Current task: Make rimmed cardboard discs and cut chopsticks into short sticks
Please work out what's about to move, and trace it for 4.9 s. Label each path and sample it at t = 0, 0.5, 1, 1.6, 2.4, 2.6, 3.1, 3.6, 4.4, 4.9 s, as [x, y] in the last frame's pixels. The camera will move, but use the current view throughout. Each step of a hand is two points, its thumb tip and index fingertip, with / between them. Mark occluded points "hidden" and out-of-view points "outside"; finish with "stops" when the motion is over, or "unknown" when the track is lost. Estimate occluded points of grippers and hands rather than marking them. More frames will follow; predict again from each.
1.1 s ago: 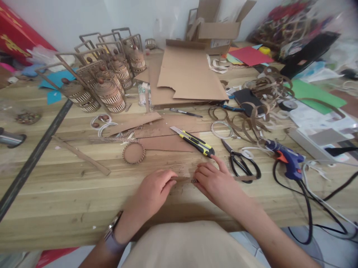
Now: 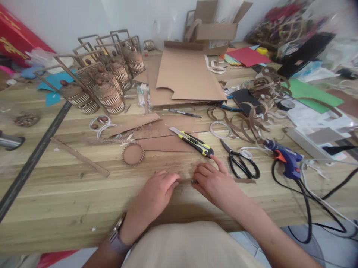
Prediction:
larger cardboard disc: [182, 181] [175, 182] [177, 180] [177, 179] [168, 161] [162, 158] [165, 161] [167, 163] [173, 168] [176, 174]
corrugated cardboard rim strip: [238, 180] [229, 182] [231, 184] [231, 184] [189, 174] [200, 156] [204, 162] [205, 160] [200, 164] [196, 170]
left hand: [173, 182]/[179, 182] [166, 183]/[172, 179] [164, 181]/[171, 181] [162, 181]/[169, 185] [173, 160]/[169, 158] [166, 157]/[161, 157] [168, 162]/[167, 160] [170, 163]/[171, 161] [175, 168]/[176, 164] [178, 174]/[180, 165]
right hand: [193, 181]/[195, 180] [187, 178]/[188, 185] [189, 178]/[189, 183] [189, 177]/[189, 183] [192, 172]/[188, 172] [181, 187]/[178, 185] [189, 164]/[190, 165] [189, 162]/[190, 166] [187, 167]/[189, 171] [186, 177]/[188, 181]

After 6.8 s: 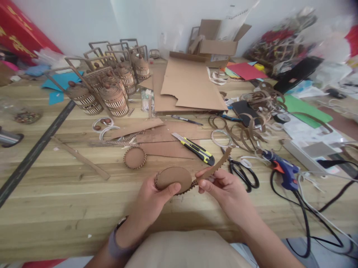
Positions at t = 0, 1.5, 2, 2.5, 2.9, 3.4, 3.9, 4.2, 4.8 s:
larger cardboard disc: [173, 180] [175, 186] [178, 194] [182, 202] [184, 205] [183, 206] [182, 193] [185, 182] [186, 188]
corrugated cardboard rim strip: [190, 187] [188, 198] [186, 208] [185, 216] [186, 219] [187, 220] [180, 197] [183, 202] [184, 211]
left hand: [181, 182]/[181, 176] [180, 182]/[176, 176] [184, 191]/[177, 186] [186, 201]/[178, 200] [186, 205]/[179, 205] [187, 206]/[179, 209] [194, 209]/[180, 177] [192, 211]/[170, 155] [192, 209]/[166, 157]
right hand: [197, 179]/[196, 178] [203, 175]/[201, 175] [200, 179]/[199, 180] [193, 188]/[193, 190] [191, 195]/[187, 197] [196, 198]/[182, 197] [206, 201]/[190, 198] [205, 214]/[195, 212] [200, 212]/[203, 162]

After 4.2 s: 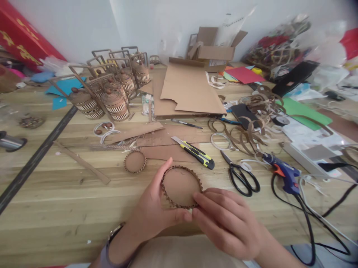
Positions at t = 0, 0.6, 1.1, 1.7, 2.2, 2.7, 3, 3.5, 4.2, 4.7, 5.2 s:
larger cardboard disc: [181, 187] [180, 189] [182, 188] [184, 195] [185, 189] [172, 190] stops
yellow and black utility knife: [195, 153] [195, 153] [195, 153] [195, 153] [195, 153] [195, 153] [195, 153] [195, 153] [195, 153] [192, 152] [201, 169]
narrow cardboard offcut: [136, 131] [136, 131] [136, 131] [136, 131] [136, 131] [136, 131] [143, 128] [175, 84] [181, 89] [180, 94] [180, 94]
left hand: [191, 216]/[169, 159] [191, 214]/[166, 161] [187, 214]/[168, 162] [182, 192]/[184, 187] [191, 209]/[180, 170] [151, 163]/[151, 152] [133, 134]/[137, 137] [163, 99]/[165, 99] [177, 108]/[176, 100] [161, 142]/[158, 135] [159, 145]/[162, 127]
right hand: [204, 219]/[194, 217] [199, 217]/[202, 166] [193, 208]/[205, 171] [186, 182]/[185, 189] [184, 184]/[191, 191] [195, 175]/[193, 172] [203, 173]/[200, 171] [200, 169]/[195, 169] [189, 133]/[188, 128] [197, 158]/[191, 149] [202, 171]/[197, 162]

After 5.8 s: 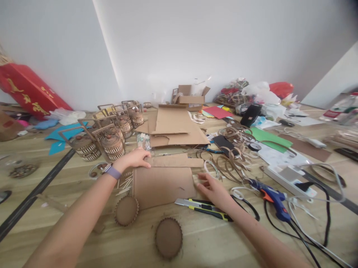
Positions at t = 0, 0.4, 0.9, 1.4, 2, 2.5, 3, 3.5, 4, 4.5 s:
smaller rimmed cardboard disc: [127, 211] [127, 211] [127, 211] [143, 195] [146, 212] stops
rectangular cardboard sheet with flap: [165, 180] [168, 180] [177, 155] [173, 136] stops
straight cardboard strip: [57, 206] [57, 206] [57, 206] [57, 206] [57, 206] [57, 206] [57, 206] [53, 196] [68, 219] [68, 219]
long curved cardboard strip: hidden hidden hidden [125, 175] [128, 170] [112, 180] [95, 185] [72, 186] [78, 195] [78, 195]
corrugated cardboard strip: hidden hidden hidden hidden hidden hidden hidden [43, 215] [57, 223] [57, 223]
thin cardboard scrap: hidden hidden hidden hidden [154, 156] [149, 157] [147, 157] [176, 155] hidden hidden
bunch of short wooden sticks: [125, 185] [125, 185] [125, 185] [125, 185] [125, 185] [125, 185] [125, 185] [125, 185] [135, 169] [147, 165]
left hand: [150, 166]/[148, 161] [151, 160]/[150, 160] [135, 155]/[132, 143] [149, 210]/[147, 189] [137, 179]/[136, 181] [141, 182]/[138, 178] [95, 192]/[100, 190] [70, 205]/[74, 193] [141, 188]/[134, 173] [150, 180]/[148, 167]
right hand: [197, 184]/[195, 177] [193, 170]/[190, 174] [198, 140]/[199, 146] [185, 139]/[185, 138] [153, 160]/[155, 156] [151, 159]/[152, 159] [150, 159]/[149, 159] [182, 153]/[179, 155] [170, 163]/[168, 162] [160, 158]/[159, 153]

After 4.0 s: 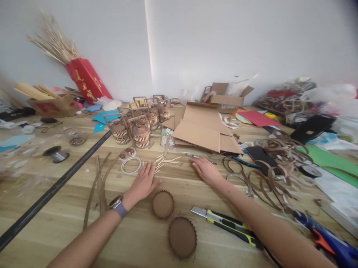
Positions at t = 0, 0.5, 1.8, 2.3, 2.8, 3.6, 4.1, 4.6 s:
larger cardboard disc: [182, 237] [182, 237] [182, 237] [182, 237] [182, 237] [210, 235] [204, 226] [197, 218]
corrugated cardboard rim strip: [183, 257] [183, 257] [183, 257] [183, 257] [183, 257] [204, 248] [202, 241] [204, 244]
smaller rimmed cardboard disc: [163, 204] [163, 204] [163, 204] [163, 204] [164, 203] [172, 215] [176, 217] [172, 211]
yellow and black utility knife: [227, 224] [227, 224] [227, 224] [227, 224] [227, 224] [227, 224] [225, 200] [222, 197]
bunch of short wooden sticks: [162, 162] [171, 160] [182, 181] [185, 177] stops
left hand: [160, 179]/[156, 164] [170, 175]/[169, 161] [196, 175]/[193, 162] [192, 176]/[190, 171] [171, 208]/[171, 187] [167, 226]/[177, 199] [172, 201]/[175, 191] [178, 174]/[179, 178]
right hand: [192, 164]/[189, 161] [182, 156]/[181, 150] [295, 242]/[262, 222] unknown

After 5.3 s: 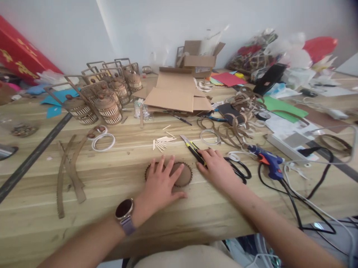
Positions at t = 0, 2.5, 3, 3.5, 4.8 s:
black pen: [182, 119] [182, 119] [182, 119] [182, 119] [157, 124]
wrapped chopsticks: hidden hidden hidden [174, 118] [189, 157]

